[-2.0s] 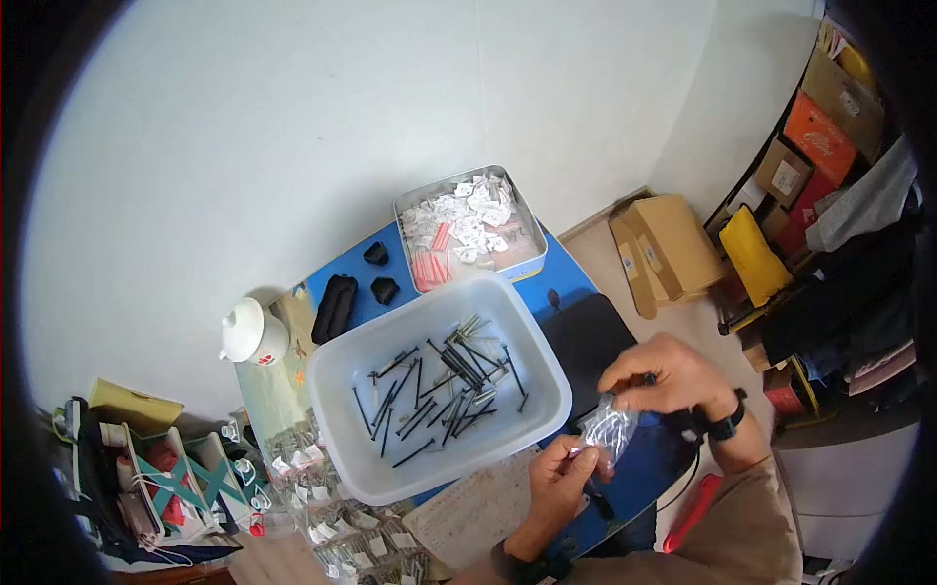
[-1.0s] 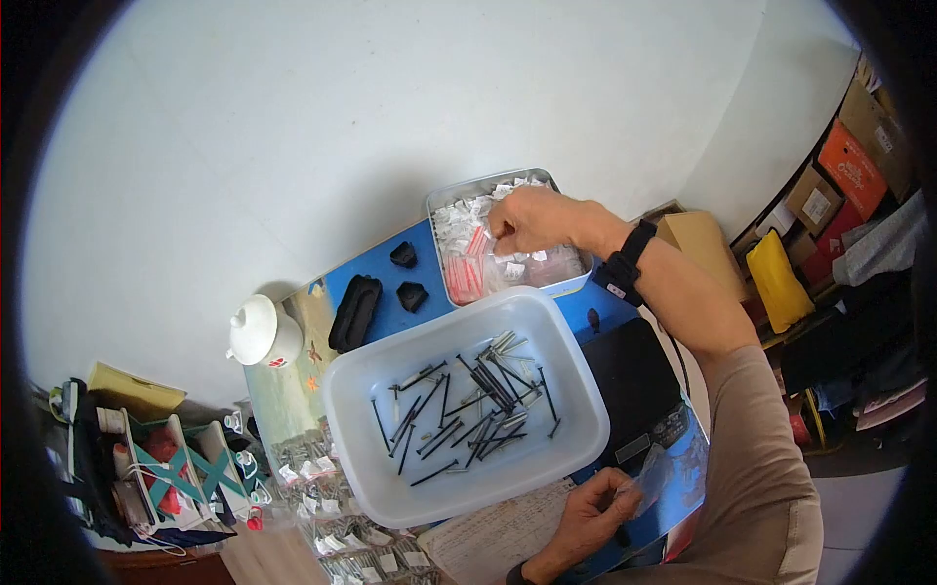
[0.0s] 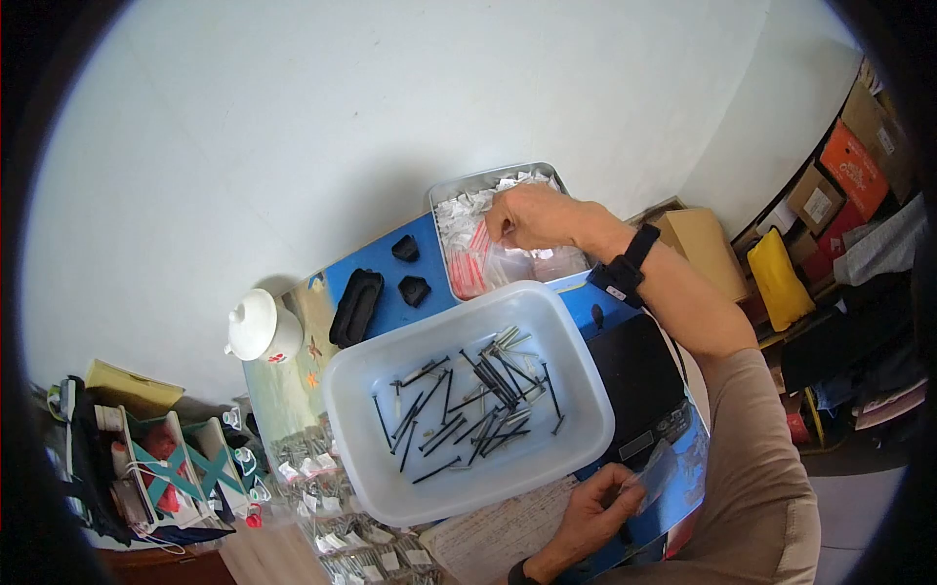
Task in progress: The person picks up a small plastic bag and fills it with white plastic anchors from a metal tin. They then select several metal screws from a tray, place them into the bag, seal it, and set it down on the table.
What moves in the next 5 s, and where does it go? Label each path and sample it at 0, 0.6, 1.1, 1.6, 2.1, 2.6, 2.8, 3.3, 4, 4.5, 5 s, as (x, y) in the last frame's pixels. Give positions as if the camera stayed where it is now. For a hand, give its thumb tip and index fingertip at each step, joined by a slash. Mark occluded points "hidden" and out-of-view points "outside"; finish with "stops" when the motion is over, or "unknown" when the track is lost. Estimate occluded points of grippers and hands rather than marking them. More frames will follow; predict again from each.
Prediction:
right hand: (510, 240)/(501, 233) (510, 225)/(490, 220) (517, 250)/(494, 244) (520, 258)/(506, 259) (522, 233)/(499, 220) (519, 217)/(509, 208) (525, 250)/(508, 249) (518, 257)/(514, 254) (521, 251)/(523, 250) (522, 197)/(516, 191) (546, 266)/(535, 262)

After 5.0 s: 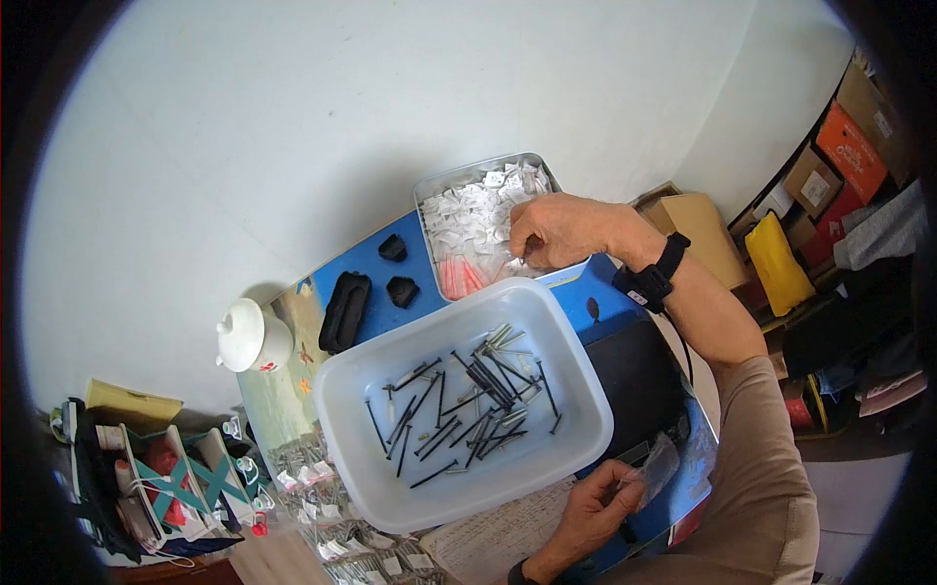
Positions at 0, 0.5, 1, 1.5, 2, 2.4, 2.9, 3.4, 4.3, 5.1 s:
right hand: (537, 261)/(525, 257) (537, 259)/(531, 255) (519, 238)/(520, 237) (522, 229)/(522, 232) (525, 230)/(517, 237) (528, 239)/(521, 239) (519, 269)/(496, 250) (515, 253)/(515, 246) (520, 249)/(503, 242) (507, 209)/(499, 203)

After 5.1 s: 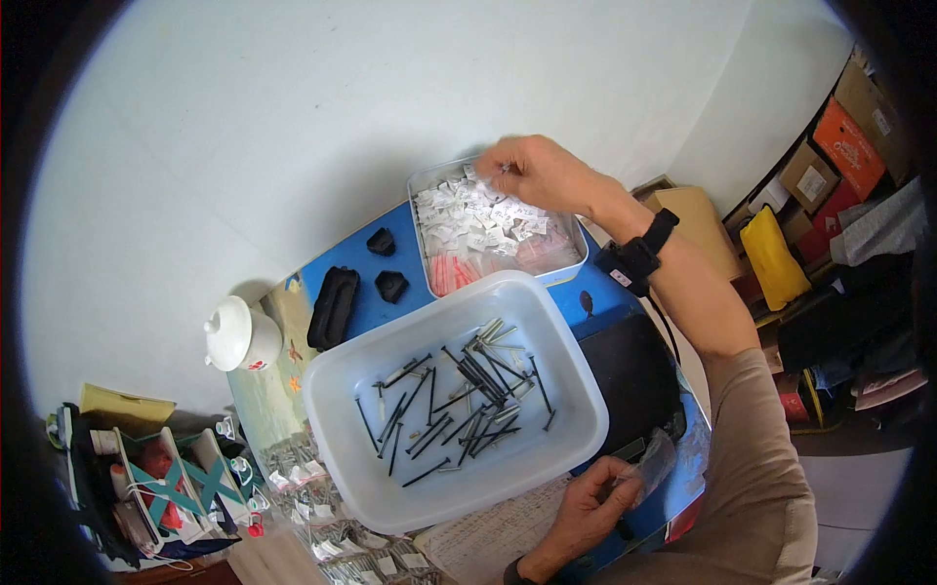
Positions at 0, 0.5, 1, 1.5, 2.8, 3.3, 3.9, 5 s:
right hand: (498, 201)/(489, 195) (519, 240)/(513, 229) (517, 243)/(504, 234) (497, 225)/(501, 223) (544, 237)/(532, 238) (503, 164)/(492, 159) (542, 218)/(538, 210) (544, 200)/(541, 193)

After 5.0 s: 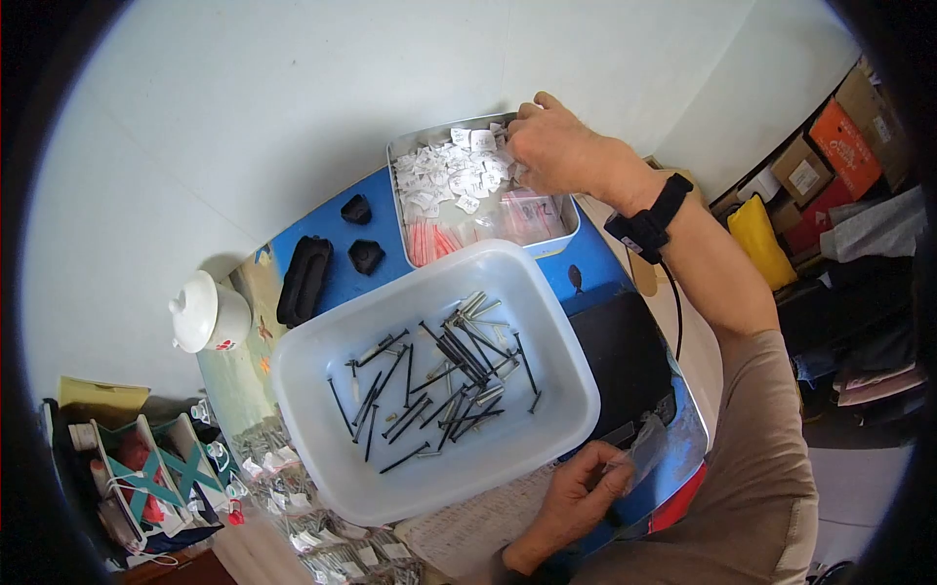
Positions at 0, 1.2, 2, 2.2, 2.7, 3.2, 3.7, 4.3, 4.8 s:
right hand: (534, 169)/(531, 161) (492, 123)/(486, 108) (533, 204)/(513, 204) (552, 171)/(518, 167) (541, 213)/(534, 210) (549, 192)/(520, 186) (569, 212)/(543, 208) (536, 163)/(528, 160) (567, 233)/(552, 234)

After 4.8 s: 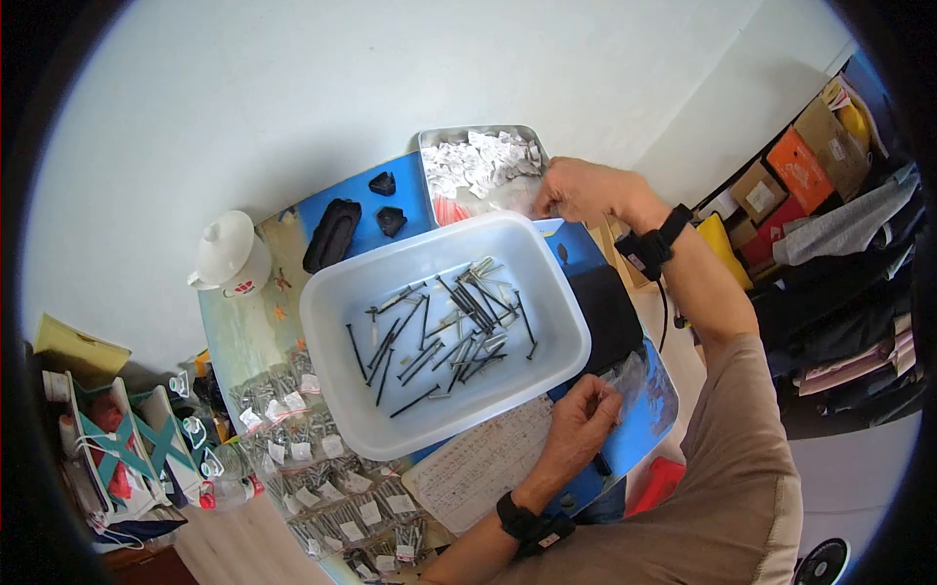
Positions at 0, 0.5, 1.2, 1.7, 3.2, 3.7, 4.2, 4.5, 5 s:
small clear plastic bag: (625, 379) (629, 382) (667, 441) (655, 444) (657, 457) (658, 457) (660, 464) (654, 456) (643, 444)
left hand: (616, 396)/(613, 402) (619, 394)/(615, 401) (672, 441)/(656, 452) (650, 445)/(655, 443) (645, 464)/(654, 443) (654, 469)/(664, 437) (661, 473)/(661, 453) (655, 472)/(654, 448) (632, 470)/(632, 453)
right hand: (559, 214)/(547, 215) (578, 214)/(547, 202) (657, 466)/(671, 434) (645, 459)/(656, 433) (666, 447)/(674, 444) (671, 449)/(679, 443) (685, 476)/(679, 467) (662, 471)/(647, 458) (637, 461)/(631, 466)

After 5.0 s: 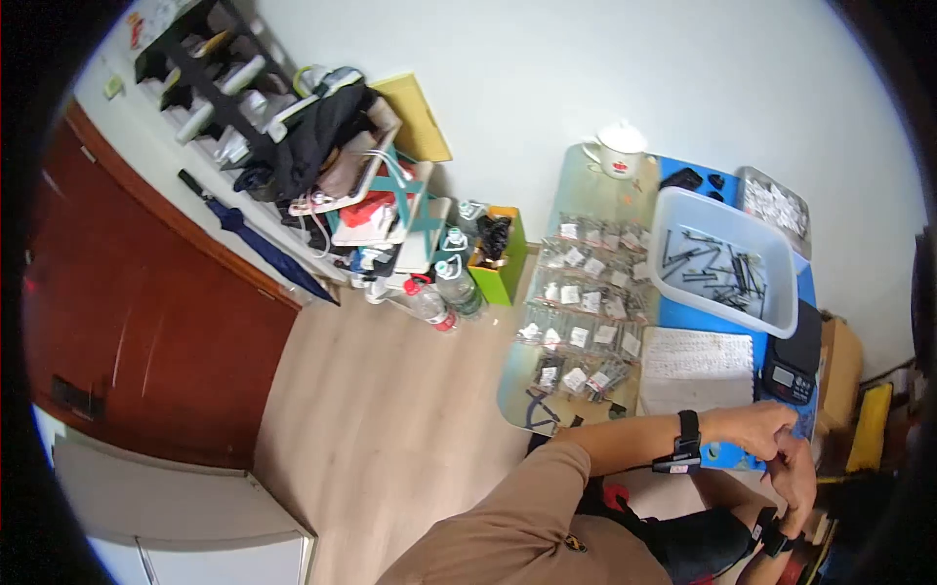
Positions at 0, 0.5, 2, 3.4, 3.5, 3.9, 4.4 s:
small clear plastic bag: (785, 434) (754, 436) (749, 352) stops
black metal screws: hidden hidden (746, 269) (762, 347) (760, 347) (755, 355) (756, 354)
left hand: (767, 452)/(774, 437) (741, 448)/(748, 435) (764, 355)/(754, 349) stops
right hand: (770, 453)/(766, 452) (757, 449)/(753, 444) (750, 279)/(756, 282) (775, 353)/(775, 345) (768, 354)/(767, 345) (782, 294)/(779, 286) (769, 306)/(766, 297)

